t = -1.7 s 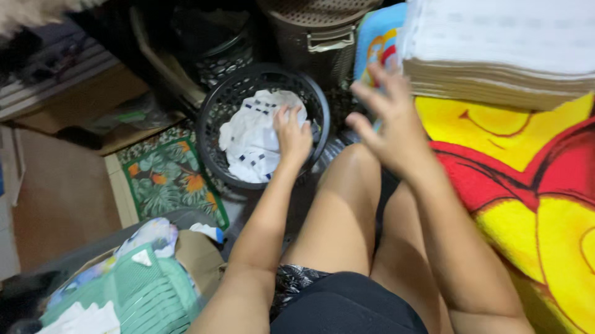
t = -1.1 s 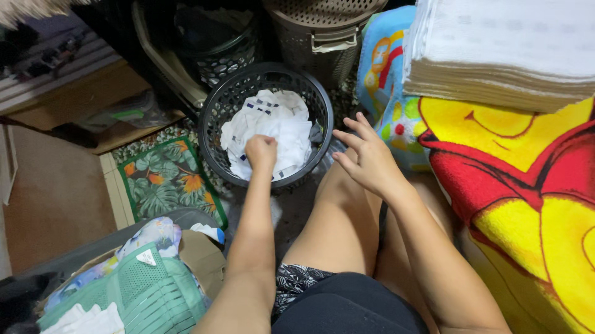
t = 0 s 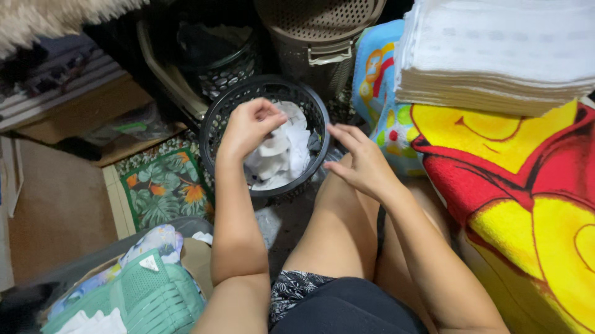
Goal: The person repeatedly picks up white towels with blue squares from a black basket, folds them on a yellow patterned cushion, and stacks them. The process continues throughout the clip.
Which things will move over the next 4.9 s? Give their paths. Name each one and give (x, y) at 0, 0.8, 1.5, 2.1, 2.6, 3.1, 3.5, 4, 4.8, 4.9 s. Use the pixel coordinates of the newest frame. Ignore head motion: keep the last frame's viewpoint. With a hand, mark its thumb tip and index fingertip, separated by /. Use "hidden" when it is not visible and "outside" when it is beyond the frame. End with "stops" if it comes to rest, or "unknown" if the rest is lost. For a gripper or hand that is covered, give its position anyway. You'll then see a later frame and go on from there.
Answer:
white towel with blue squares: (276, 150) (542, 247) outside outside outside outside outside outside outside outside
left hand: (283, 121)/(277, 119) (583, 159)/(587, 138) unknown
right hand: (326, 166)/(328, 127) outside/(550, 230) unknown

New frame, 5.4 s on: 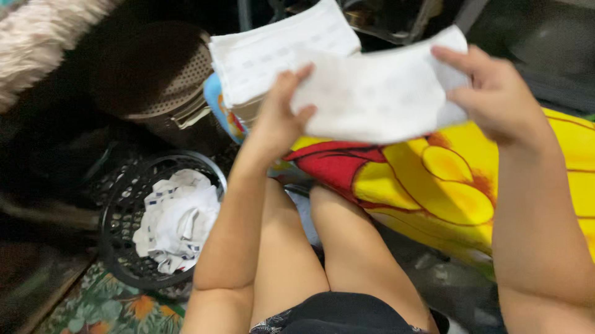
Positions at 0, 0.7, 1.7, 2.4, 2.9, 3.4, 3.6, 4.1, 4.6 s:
white towel with blue squares: (381, 93) (278, 50) stops
white towel with blue squares: hidden hidden (173, 218) (144, 191) (241, 151) (403, 147) (443, 140) (407, 165) (400, 174)
left hand: (310, 113)/(306, 73) (226, 63)/(218, 32) (167, 209)/(156, 201) (128, 180)/(129, 183) (200, 154)/(206, 156) (415, 160)/(415, 142) (414, 150)/(426, 151) (402, 145)/(410, 144) (396, 143)/(404, 139)
right hand: (450, 99)/(434, 58) (320, 36)/(306, 14) (185, 176)/(171, 165) (181, 207)/(169, 184) (306, 125)/(278, 104) (443, 119)/(426, 109) (510, 107)/(496, 106) (443, 137)/(424, 141) (404, 152)/(394, 152)

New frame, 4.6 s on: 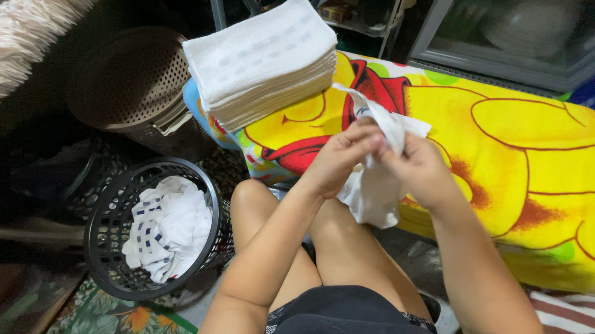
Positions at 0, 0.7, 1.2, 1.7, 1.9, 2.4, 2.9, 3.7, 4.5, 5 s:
white towel with blue squares: (379, 167) (428, 48) (415, 145) (420, 117) (424, 115) (435, 106) (429, 122) (439, 139) (426, 136) (422, 139)
left hand: (373, 136)/(382, 131) (405, 28)/(403, 18) (366, 153)/(348, 147) (382, 59)/(375, 56) unknown
right hand: (381, 144)/(373, 145) outside (481, 154)/(472, 154) (524, 79)/(524, 65) unknown

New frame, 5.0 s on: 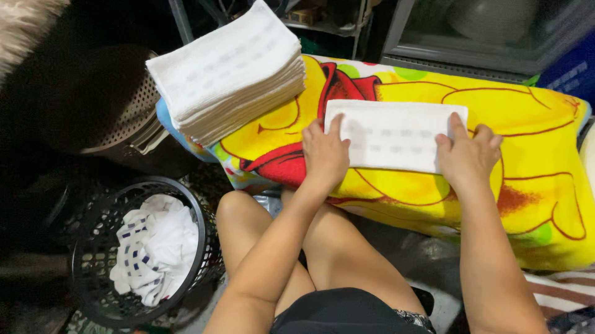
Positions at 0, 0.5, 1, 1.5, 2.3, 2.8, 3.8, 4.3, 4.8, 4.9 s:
white towel with blue squares: (395, 135) (326, 93) (219, 65) (215, 62) stops
white towel with blue squares: hidden hidden hidden hidden (134, 260) (130, 249) (211, 179) (366, 141) (416, 40) (426, 20)
left hand: (348, 143)/(339, 118) (258, 119)/(247, 77) (177, 110)/(155, 83) (207, 79)/(183, 57) (138, 250)/(129, 247) (104, 243)/(101, 246) (151, 230)/(162, 210) (265, 119)/(293, 101) unknown
right hand: (436, 138)/(448, 114) (379, 82)/(363, 48) (268, 51)/(249, 32) (199, 73)/(198, 43) (131, 220)/(115, 211) (143, 230)/(130, 222) (244, 108)/(234, 118) (469, 27)/(435, 33) unknown

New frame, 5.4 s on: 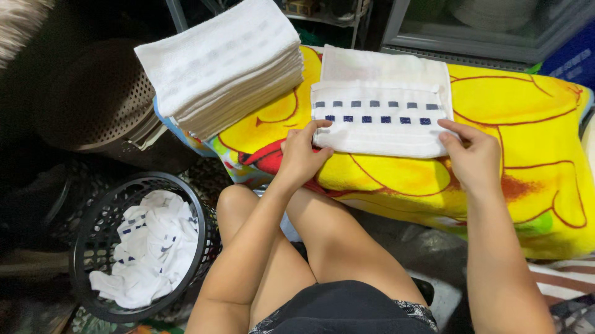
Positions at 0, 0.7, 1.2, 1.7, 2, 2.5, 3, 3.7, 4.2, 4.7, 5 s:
white towel with blue squares: (383, 104) (397, 123) (399, 137) (392, 138) (400, 134) (388, 137) (204, 30) (216, 51) stops
white towel with blue squares: hidden hidden hidden hidden hidden hidden hidden hidden hidden (157, 233) (144, 238)
left hand: (331, 152)/(326, 124) (317, 173)/(322, 165) (324, 109)/(322, 99) (345, 135)/(343, 104) (372, 148)/(373, 112) (344, 143)/(347, 124) (150, 66)/(112, 31) (199, 66)/(180, 44) (129, 156)/(116, 142) (182, 230)/(179, 223) (141, 220)/(140, 218)
right hand: (448, 139)/(448, 126) (503, 188)/(497, 175) (480, 117)/(502, 89) (443, 127)/(449, 106) (362, 130)/(368, 103) (426, 140)/(428, 118) (266, 13)/outside (187, 54)/(186, 23) (165, 101)/(157, 78) (141, 232)/(129, 224) (148, 226)/(136, 217)

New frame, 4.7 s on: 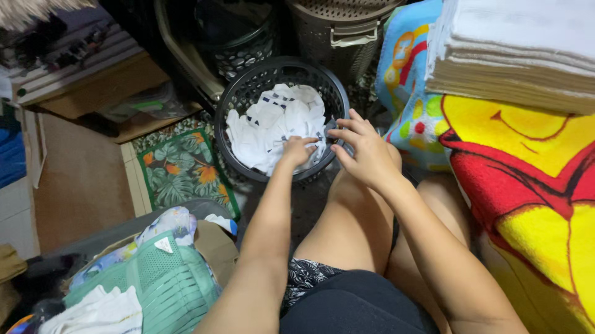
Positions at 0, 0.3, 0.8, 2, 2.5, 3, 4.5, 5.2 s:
white towel with blue squares: (293, 135) (291, 134) (431, 181) outside outside outside outside outside
left hand: (312, 150)/(313, 141) (302, 119)/(300, 116) (466, 179)/(488, 149) outside outside outside outside outside
right hand: (335, 149)/(331, 134) (341, 148)/(338, 131) (450, 176)/(452, 145) outside outside unknown

